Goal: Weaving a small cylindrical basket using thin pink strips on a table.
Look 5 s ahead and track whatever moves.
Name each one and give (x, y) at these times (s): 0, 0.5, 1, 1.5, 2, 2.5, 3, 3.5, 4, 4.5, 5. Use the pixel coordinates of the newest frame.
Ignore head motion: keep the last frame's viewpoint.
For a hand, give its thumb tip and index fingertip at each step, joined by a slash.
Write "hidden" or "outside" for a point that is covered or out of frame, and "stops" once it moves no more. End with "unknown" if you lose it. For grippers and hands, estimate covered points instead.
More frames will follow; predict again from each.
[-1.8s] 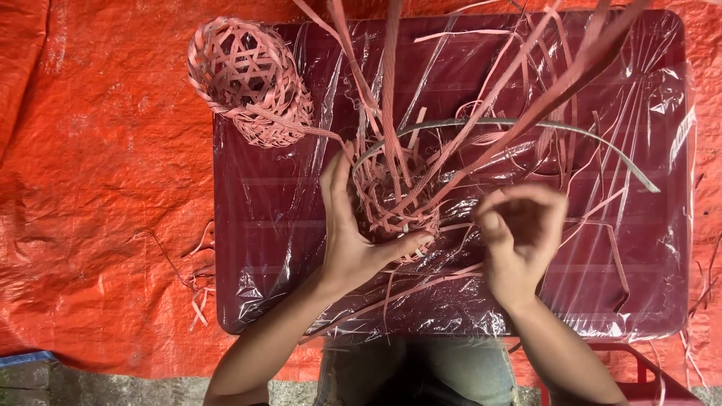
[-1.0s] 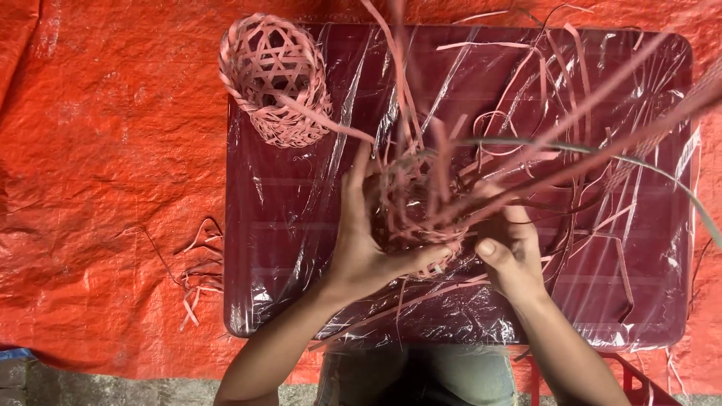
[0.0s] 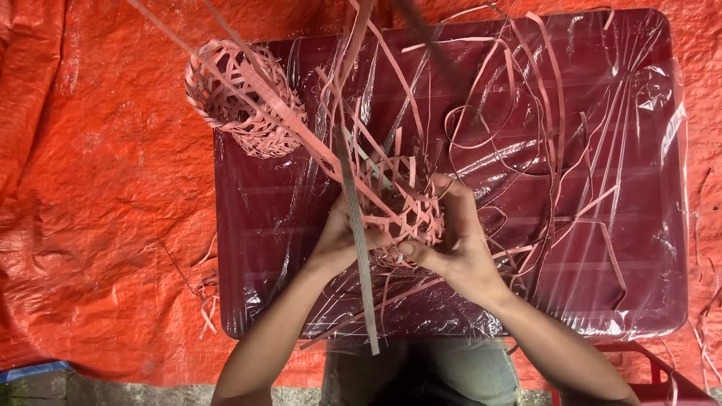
partly woven pink basket with long loose strips: (404, 214) (405, 210) (407, 207) (398, 211) (387, 226) (387, 235) (403, 241) (403, 216) (390, 218) (396, 214) (400, 215)
left hand: (399, 236)/(387, 187) (406, 243)/(386, 161) (402, 228)/(377, 155) (392, 223)/(365, 145) (368, 236)/(366, 194) (349, 225)/(360, 225) (366, 238)/(370, 232) (375, 195)/(350, 148) (436, 271)/(404, 200) (435, 266)/(398, 205) (431, 258)/(416, 206)
right hand: (406, 247)/(434, 180) (401, 238)/(437, 171) (405, 238)/(441, 172) (404, 245)/(434, 176) (502, 187)/(501, 159) (481, 200)/(483, 181) (476, 209)/(469, 203) (458, 201)/(457, 204) (438, 210)/(438, 211) (433, 226)/(436, 224) (440, 213)/(451, 215)

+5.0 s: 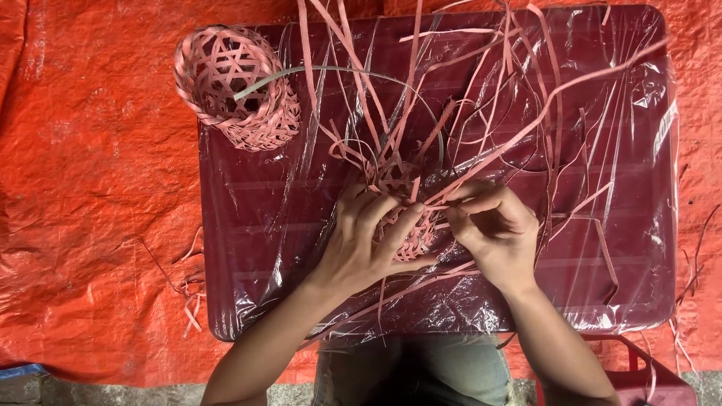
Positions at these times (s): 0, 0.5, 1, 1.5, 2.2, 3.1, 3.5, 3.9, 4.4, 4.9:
left hand: (434, 258)/(423, 206) (434, 251)/(417, 204) (427, 250)/(430, 207) (419, 252)/(424, 209) (425, 251)/(431, 210) (424, 253)/(428, 216) (423, 249)/(420, 209) (422, 247)/(423, 208) (423, 245)/(419, 199) (417, 252)/(426, 207)
right hand: (445, 213)/(458, 215) (439, 210)/(456, 214) (460, 207)/(470, 187) (451, 210)/(447, 199) (446, 208)/(443, 201) (448, 218)/(450, 213) (451, 212)/(442, 203) (455, 204)/(446, 196) (449, 215)/(445, 208) (465, 183)/(462, 176)

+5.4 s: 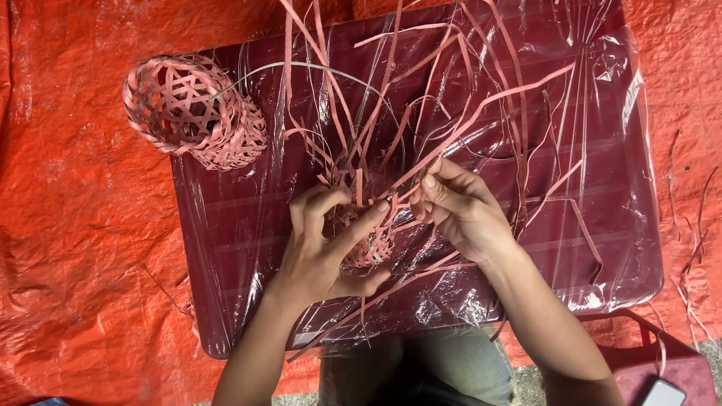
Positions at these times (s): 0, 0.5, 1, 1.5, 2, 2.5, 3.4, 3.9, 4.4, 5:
partly woven pink basket with long loose strips: (364, 220) (362, 219) (357, 220) (353, 221) (350, 225) (352, 223) (363, 224) stops
left hand: (389, 267)/(386, 208) (380, 236)/(384, 212) (368, 232)/(378, 211) (369, 236)/(371, 223) (372, 246)/(371, 230) (363, 232)/(365, 227) (367, 243)/(365, 225) (372, 247)/(362, 238) stops
right hand: (427, 178)/(418, 183) (425, 181)/(416, 185) (426, 185)/(419, 187) (423, 186)/(422, 184) (424, 189)/(427, 187) (427, 188)/(429, 184) (382, 225)/(392, 209) (377, 230)/(387, 209) (391, 229)/(392, 202) (408, 200)/(408, 209)

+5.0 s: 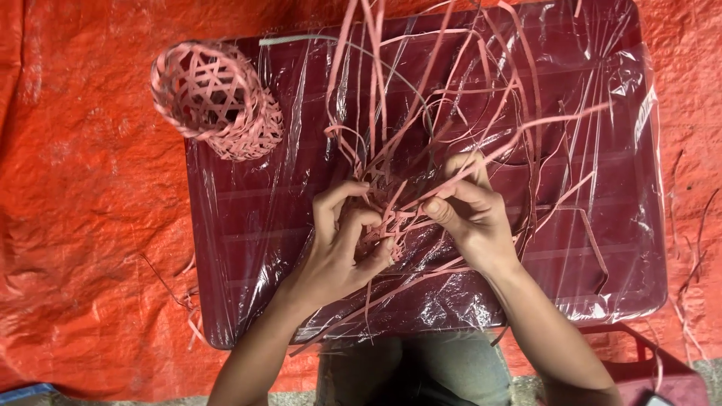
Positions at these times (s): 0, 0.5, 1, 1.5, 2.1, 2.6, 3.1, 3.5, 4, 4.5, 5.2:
partly woven pink basket with long loose strips: (380, 218) (386, 212) (395, 213) (395, 210) (395, 210) (394, 211) (391, 211) (388, 211) (393, 214) (388, 214) (387, 223)
left hand: (390, 242)/(377, 232) (392, 237)/(375, 221) (393, 231)/(371, 218) (390, 229)/(403, 209) (395, 227)/(412, 208) (393, 226)/(411, 207) (392, 231)/(411, 211) (392, 228)/(409, 207) (393, 230)/(411, 207) (373, 224)/(371, 194) (379, 251)/(398, 233)
right hand: (428, 199)/(427, 209) (424, 205)/(423, 208) (425, 203)/(422, 199) (430, 202)/(423, 200) (431, 205)/(446, 187) (433, 200)/(440, 191) (436, 199)/(440, 191) (431, 199)/(433, 179) (427, 204)/(431, 196) (439, 195)/(444, 170) (426, 198)/(416, 169)

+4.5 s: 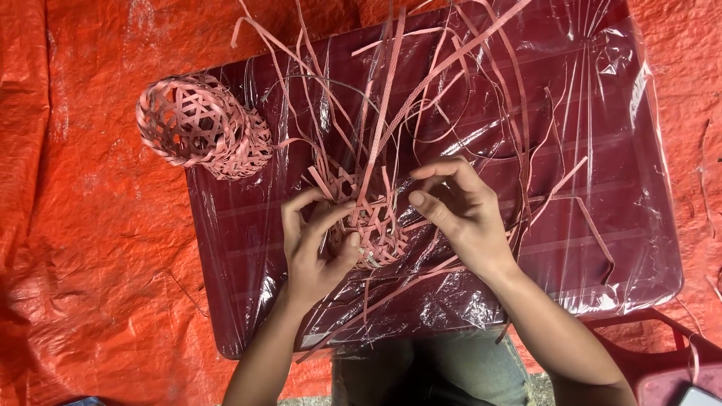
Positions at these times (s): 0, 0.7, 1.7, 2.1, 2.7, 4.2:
partly woven pink basket with long loose strips: (369, 223) (367, 232) (368, 236) (374, 240) (371, 240) (364, 208)
left hand: (355, 234)/(350, 205) (357, 262)/(373, 243) (352, 257)/(370, 232) (352, 263)/(378, 244) (363, 263)/(385, 244) (390, 252)/(324, 182)
right hand: (414, 201)/(418, 175) (404, 205)/(396, 176) (409, 200)/(384, 178) (417, 216)/(390, 186) (400, 226)/(389, 195) (409, 203)/(410, 197)

